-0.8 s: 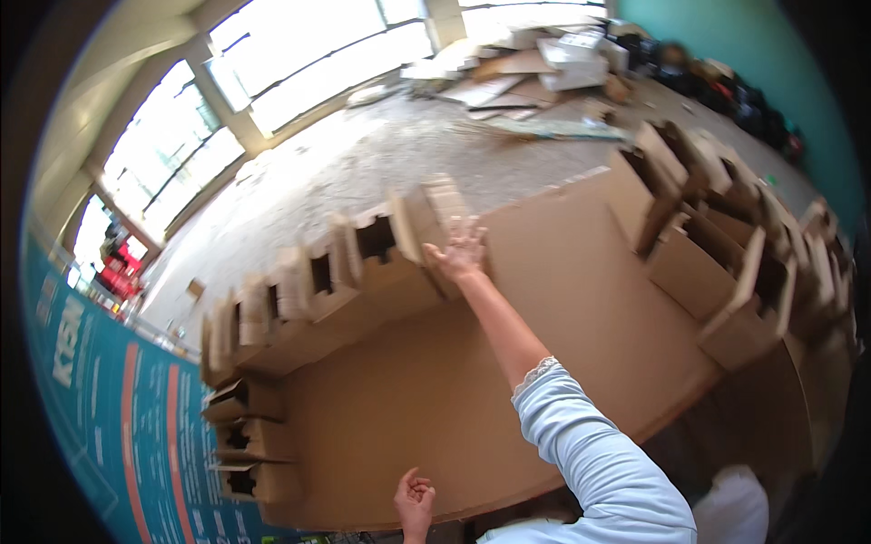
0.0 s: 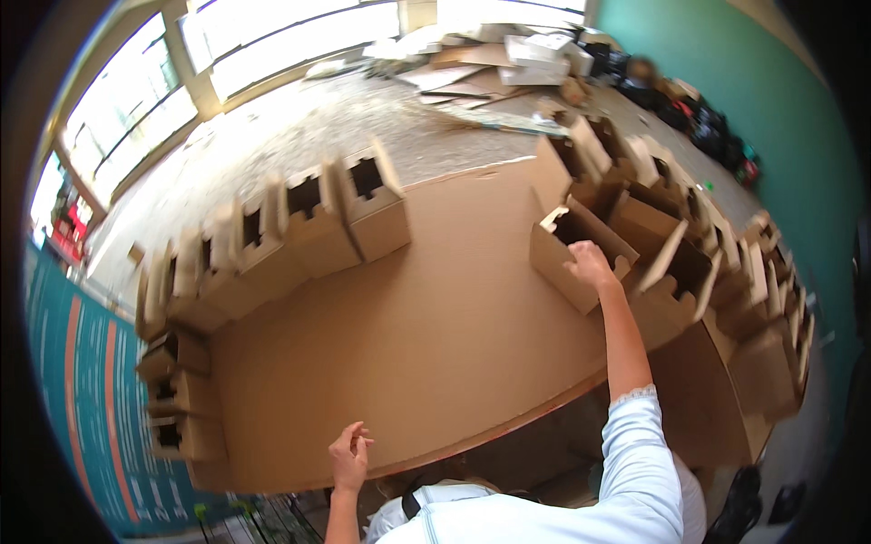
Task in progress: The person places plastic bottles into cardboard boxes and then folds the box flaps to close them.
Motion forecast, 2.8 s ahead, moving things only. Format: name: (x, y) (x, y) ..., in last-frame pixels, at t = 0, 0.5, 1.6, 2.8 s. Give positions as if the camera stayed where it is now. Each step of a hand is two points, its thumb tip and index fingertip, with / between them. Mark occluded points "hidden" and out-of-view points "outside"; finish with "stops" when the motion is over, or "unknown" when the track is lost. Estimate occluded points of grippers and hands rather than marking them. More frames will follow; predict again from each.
open brown cardboard box: (578, 256) (316, 402) (296, 417) (260, 450)
left hand: (362, 440)/(360, 423) (287, 530)/(273, 520) outside (298, 435)/(300, 427)
right hand: (562, 269)/(566, 259) (347, 405)/(348, 400) (341, 432)/(339, 423) (317, 460)/(311, 453)

